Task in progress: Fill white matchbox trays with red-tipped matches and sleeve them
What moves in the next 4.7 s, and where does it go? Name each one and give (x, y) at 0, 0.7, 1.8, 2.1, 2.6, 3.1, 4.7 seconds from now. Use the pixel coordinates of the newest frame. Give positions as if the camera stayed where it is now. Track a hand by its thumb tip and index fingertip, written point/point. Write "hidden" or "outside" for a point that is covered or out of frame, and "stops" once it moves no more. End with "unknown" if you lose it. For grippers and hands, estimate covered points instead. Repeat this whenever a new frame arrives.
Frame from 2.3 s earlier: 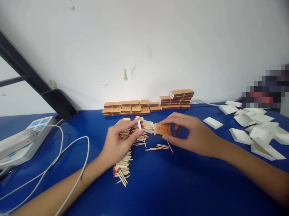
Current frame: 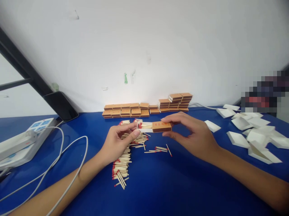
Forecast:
orange matchbox sleeve: (162, 127) (162, 125) (153, 139) (153, 150) (153, 129) (144, 107) hidden
left hand: (141, 131)/(142, 124) (142, 132)/(142, 123) (152, 154)/(152, 137) (158, 169)/(153, 145) (145, 142)/(145, 127) (137, 133)/(139, 125) unknown
right hand: (164, 133)/(163, 123) (162, 133)/(159, 121) (157, 147)/(149, 126) (156, 157)/(144, 133) (157, 134)/(154, 124) (145, 116)/(145, 110) (185, 110)/(189, 110)

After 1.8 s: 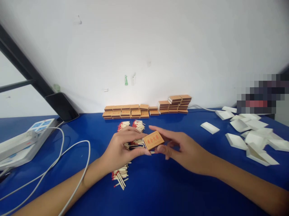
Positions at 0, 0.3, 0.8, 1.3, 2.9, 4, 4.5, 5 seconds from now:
orange matchbox sleeve: (153, 140) (153, 151) (153, 130) (144, 108) hidden hidden hidden hidden
left hand: (152, 155)/(152, 138) (158, 170)/(153, 146) (145, 143)/(145, 128) (137, 134)/(139, 126) unknown
right hand: (157, 148)/(148, 127) (156, 158)/(144, 134) (156, 135)/(154, 126) (145, 118)/(145, 112) (185, 112)/(188, 112) (194, 120)/(198, 121) (195, 121)/(200, 121) (199, 127)/(201, 119)

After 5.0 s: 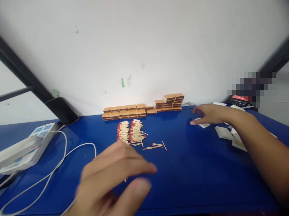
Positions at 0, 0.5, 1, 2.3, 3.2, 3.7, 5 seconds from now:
white matchbox tray: (203, 124) (178, 113) (148, 136) (143, 133) (142, 130) (144, 132) (148, 137)
few red-tipped matches: (158, 145) (158, 145) hidden (158, 146) (155, 147) (161, 146) (153, 132)
right hand: (192, 123)/(194, 115) (176, 121)/(176, 115) (151, 141)/(149, 132) (163, 143)/(167, 147) (154, 144)/(158, 145) (164, 139)/(159, 140) (157, 131)/(161, 134)

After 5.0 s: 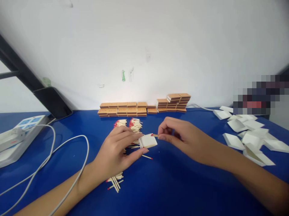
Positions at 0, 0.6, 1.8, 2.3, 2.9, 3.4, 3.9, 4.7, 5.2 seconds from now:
white matchbox tray: (149, 141) (143, 135) (138, 127) (138, 129) (139, 131) (143, 136) (138, 130) (139, 131) (139, 132)
few red-tipped matches: (154, 136) (145, 139) hidden hidden hidden hidden hidden hidden hidden
small bunch of red-tipped matches: hidden hidden (146, 157) (146, 157) (150, 144) (145, 139) hidden hidden hidden
pair of red-tipped matches: hidden hidden (139, 153) (139, 153) (139, 153) (139, 153) (140, 156) (142, 156) (140, 159)
left hand: (146, 150)/(146, 135) (143, 144)/(141, 131) (136, 133)/(133, 125) (138, 135)/(135, 127) (140, 139)/(136, 128) (143, 144)/(141, 132) (138, 136)/(135, 127) stops
right hand: (159, 134)/(163, 138) (156, 137)/(157, 140) (155, 144)/(157, 147) (151, 155)/(152, 160) (153, 142)/(157, 146) (154, 138)/(154, 139) (145, 152)/(142, 155) (149, 152)/(138, 158) (144, 157)/(144, 158)

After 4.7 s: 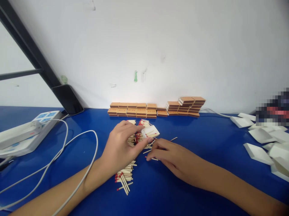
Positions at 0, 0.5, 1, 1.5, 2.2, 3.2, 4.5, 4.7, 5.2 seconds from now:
white matchbox tray: (151, 132) (151, 133) (149, 131) (148, 130) (148, 131) (154, 136) (159, 138) (159, 139) (160, 140)
pair of red-tipped matches: (154, 159) (150, 162) (151, 157) (151, 159) (156, 143) (156, 140) hidden hidden hidden
left hand: (151, 138)/(147, 129) (150, 139)/(147, 130) (149, 136)/(145, 128) (149, 135)/(146, 128) (148, 136)/(145, 128) (154, 145)/(152, 132) (158, 149)/(154, 134) (158, 150)/(154, 135) (159, 152)/(157, 135)
right hand: (160, 156)/(148, 161) (154, 160)/(155, 161) (153, 158)/(150, 154) (153, 155)/(156, 159) (161, 144)/(157, 147) (171, 132)/(169, 126) (168, 133)/(168, 131) (167, 135)/(167, 134) (165, 137)/(165, 137)

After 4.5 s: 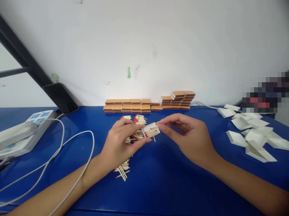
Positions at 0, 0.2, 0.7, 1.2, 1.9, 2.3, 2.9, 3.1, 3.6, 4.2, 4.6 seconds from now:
white matchbox tray: (151, 130) (152, 131) (152, 132) (151, 130) (152, 135) (153, 138) (152, 139) (152, 136) (150, 133) stops
red-tipped match: (153, 128) (153, 130) hidden hidden hidden hidden hidden (159, 135) (160, 133) (158, 134) (153, 134)
left hand: (150, 140)/(147, 127) (151, 140)/(147, 127) (152, 142)/(150, 128) (150, 139)/(147, 126) (151, 144)/(150, 130) (153, 147)/(152, 133) (153, 147)/(153, 134) (152, 144)/(150, 132) (151, 141)/(148, 130) (150, 139)/(146, 129) (151, 142)/(148, 128)
right hand: (159, 125)/(159, 123) (158, 127)/(159, 126) (156, 129)/(157, 129) (162, 125)/(161, 126) (161, 136)/(156, 138) (159, 139)/(156, 141) (157, 140)/(160, 143) (160, 137)/(163, 140) (165, 138)/(152, 127) (161, 133)/(159, 133) (157, 130)/(154, 129)

